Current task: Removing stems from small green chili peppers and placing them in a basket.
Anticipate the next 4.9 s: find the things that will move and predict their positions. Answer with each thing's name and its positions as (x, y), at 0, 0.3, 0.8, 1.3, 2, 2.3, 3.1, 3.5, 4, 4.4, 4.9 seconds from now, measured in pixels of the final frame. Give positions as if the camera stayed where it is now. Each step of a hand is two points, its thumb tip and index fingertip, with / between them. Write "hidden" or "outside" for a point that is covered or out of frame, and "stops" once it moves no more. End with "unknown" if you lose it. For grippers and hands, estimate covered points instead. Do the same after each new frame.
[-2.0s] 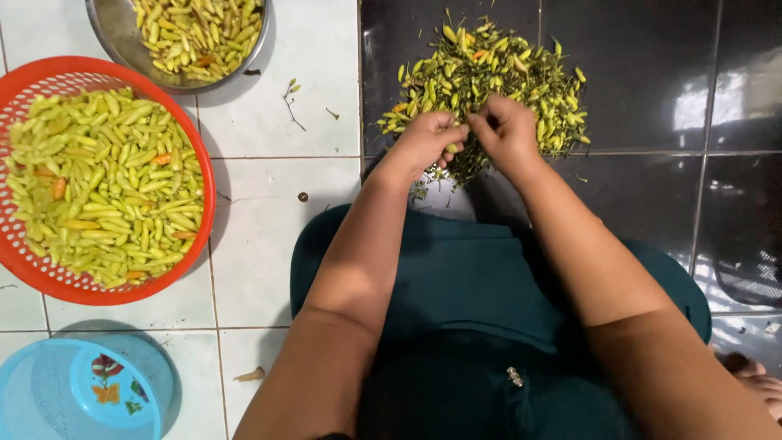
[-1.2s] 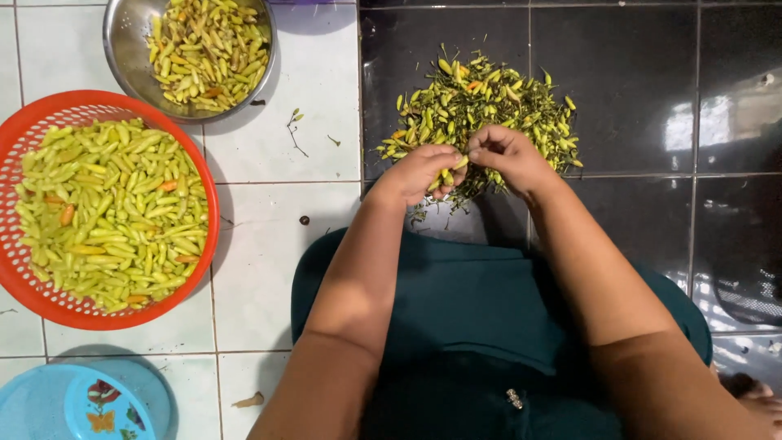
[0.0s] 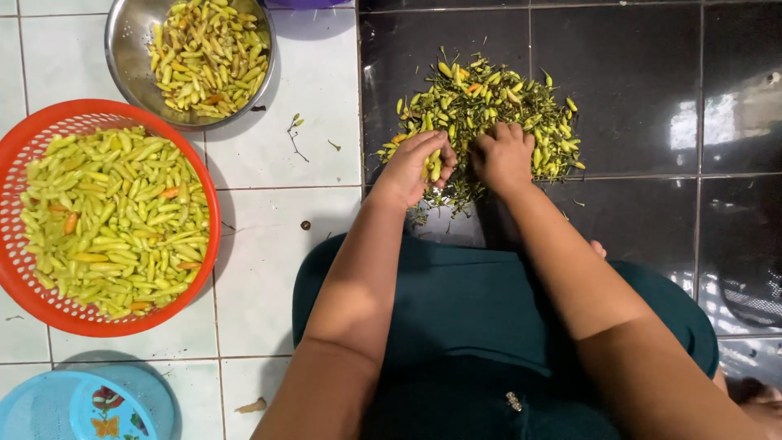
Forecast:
handful of green chili peppers: (433, 165) (437, 172) (447, 160) (440, 178) (435, 165) (433, 165) (424, 150) (422, 159) (439, 148) stops
left hand: (444, 132)/(447, 150) (461, 149)/(457, 156) (468, 167)/(460, 163) (461, 159)/(462, 166) (443, 150)/(457, 150) (446, 145)/(457, 146) (441, 132)/(438, 123) (433, 128)/(435, 128) (466, 154)/(459, 142) (465, 157)/(461, 152) (457, 150)/(454, 151)
right hand: (475, 156)/(482, 147) (488, 144)/(487, 137) (470, 148)/(474, 145) (473, 149)/(477, 148) (467, 148)/(478, 145) (468, 152)/(477, 142) (501, 135)/(501, 127) (475, 146)/(475, 139) (473, 146)/(477, 138) (470, 138)/(477, 132) (482, 116)/(489, 124)

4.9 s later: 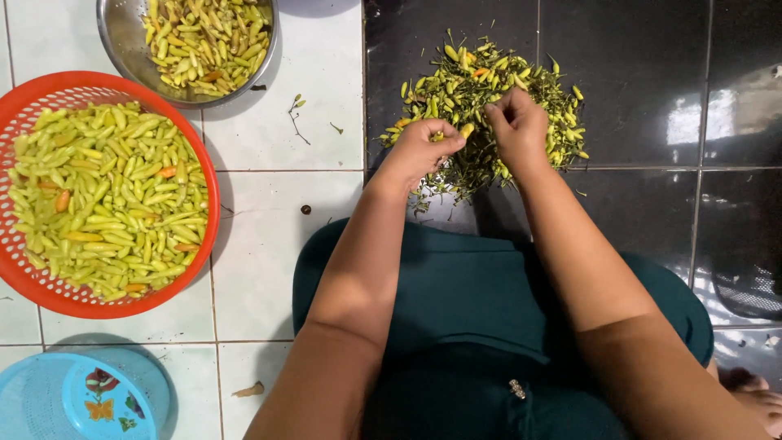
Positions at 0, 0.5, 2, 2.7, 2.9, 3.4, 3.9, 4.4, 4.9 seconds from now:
handful of green chili peppers: (439, 138) (429, 142) (402, 122) (427, 130) (440, 131) (450, 127) (393, 119) (124, 196) hidden
left hand: (462, 141)/(459, 142) (442, 115)/(442, 118) (403, 96)/(409, 99) (426, 116)/(425, 119) (436, 118)/(438, 124) (459, 122)/(462, 131) (393, 102)/(393, 106) (80, 206)/(87, 199) (62, 243)/(58, 219)
right hand: (488, 106)/(496, 115) (446, 143)/(451, 146) (489, 148)/(486, 133) (437, 162)/(438, 144) (445, 164)/(448, 148) (468, 143)/(473, 145) (492, 129)/(500, 129) (522, 116)/(521, 99) (543, 105)/(559, 76)

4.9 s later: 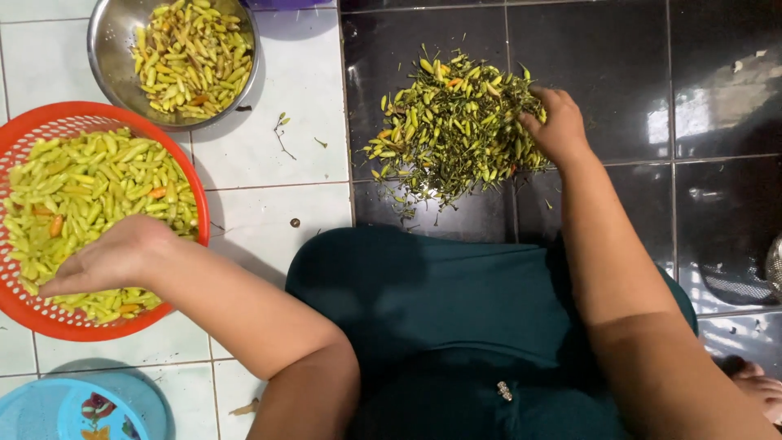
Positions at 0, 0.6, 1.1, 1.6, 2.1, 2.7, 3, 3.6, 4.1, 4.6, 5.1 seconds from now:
yellowish chili pepper: hidden hidden hidden hidden (474, 156) (462, 160) (459, 162) hidden hidden hidden hidden
left hand: (58, 280)/(55, 257) (59, 276)/(45, 256) (280, 135)/(268, 114) (391, 115)/(396, 111) (465, 162)/(459, 160) (455, 162)/(457, 161) (454, 165)/(454, 162) (272, 92)/(249, 78) (355, 97)/(353, 85) (382, 99)/(376, 92) (437, 150)/(441, 139)
right hand: (520, 118)/(532, 91) (450, 169)/(468, 131) (503, 170)/(499, 157) (468, 166)/(469, 154) (483, 148)/(480, 139) (472, 157)/(475, 159) (475, 160)/(478, 163) (468, 167)/(473, 167) (452, 156)/(460, 148) (453, 160)/(458, 153) (454, 161)/(459, 159)

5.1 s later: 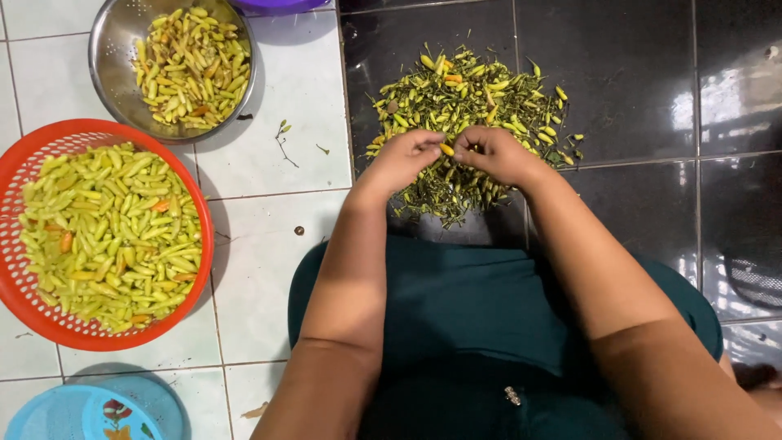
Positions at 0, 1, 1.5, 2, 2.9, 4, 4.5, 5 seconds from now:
handful of green chili peppers: (446, 149) (417, 139) (420, 151) (418, 146) (415, 137) (421, 145) (415, 144) (417, 134)
left hand: (438, 150)/(442, 138) (415, 129)/(424, 122) (441, 152)/(437, 153) (432, 153)/(433, 160) (436, 140)/(435, 131) (443, 152)/(442, 149) (432, 141)/(435, 146) (428, 134)/(430, 140)
right hand: (456, 161)/(462, 159) (437, 160)/(443, 156) (449, 148)/(453, 148) (462, 148)/(464, 129) (443, 143)/(444, 150) (450, 156)/(457, 150) (448, 149)/(453, 147) (469, 153)/(473, 141)

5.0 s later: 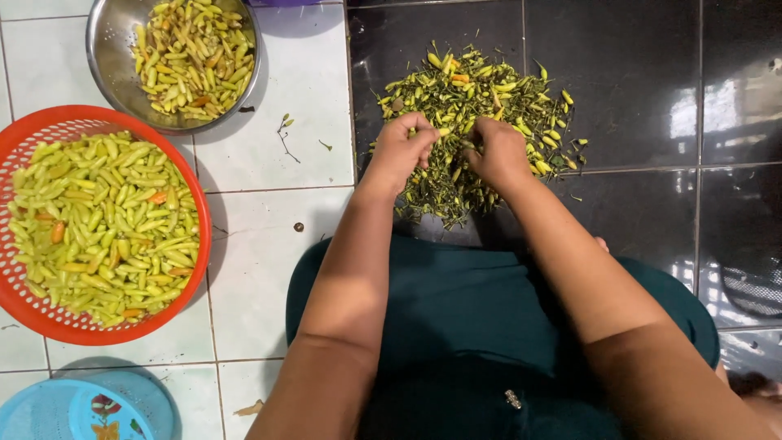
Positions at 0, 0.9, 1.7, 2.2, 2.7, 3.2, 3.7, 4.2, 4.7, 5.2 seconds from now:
handful of green chili peppers: (422, 132) (427, 129) (430, 140) (422, 155) (450, 159) (462, 164) (358, 129) (397, 124) (451, 166) (465, 165)
small green chili pepper: hidden hidden hidden hidden (506, 172) (486, 167) hidden hidden hidden hidden
left hand: (432, 132)/(434, 138) (428, 138)/(438, 121) (451, 139)/(451, 147) (437, 134)/(440, 130) (469, 165)/(472, 163) (486, 168)/(485, 171) (336, 115)/(348, 111) (386, 105)/(397, 105) (464, 144)/(476, 148) (493, 179)/(488, 172)
right hand: (471, 153)/(476, 141) (468, 143)/(464, 132) (468, 140)/(474, 143) (510, 180)/(511, 166) (522, 180)/(529, 179) (503, 165)/(514, 165) (517, 172)/(522, 159) (506, 174)/(515, 163) (515, 162)/(517, 161) (495, 163)/(505, 163)

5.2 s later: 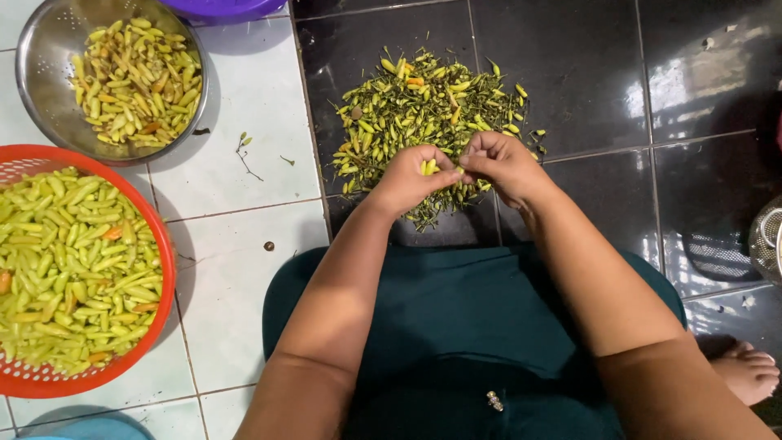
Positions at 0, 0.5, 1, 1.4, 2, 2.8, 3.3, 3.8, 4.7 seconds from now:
handful of green chili peppers: (429, 166) (432, 166) (414, 175) (414, 175) (413, 159) (426, 165) (421, 165) (409, 171) (427, 162)
left hand: (457, 178)/(452, 171) (452, 166)/(453, 172) (432, 148)/(430, 154) (433, 147)/(431, 159) (439, 160)/(434, 162) (445, 168)/(442, 162) (429, 148)/(431, 153) (426, 148)/(424, 148) (442, 166)/(442, 168)
right hand: (458, 162)/(468, 161) (477, 140)/(489, 143) (479, 175)/(485, 170) (489, 156)/(491, 154) (490, 150)/(495, 159) (450, 161)/(452, 162) (493, 143)/(496, 125) (480, 167)/(480, 163) (452, 156)/(458, 159)

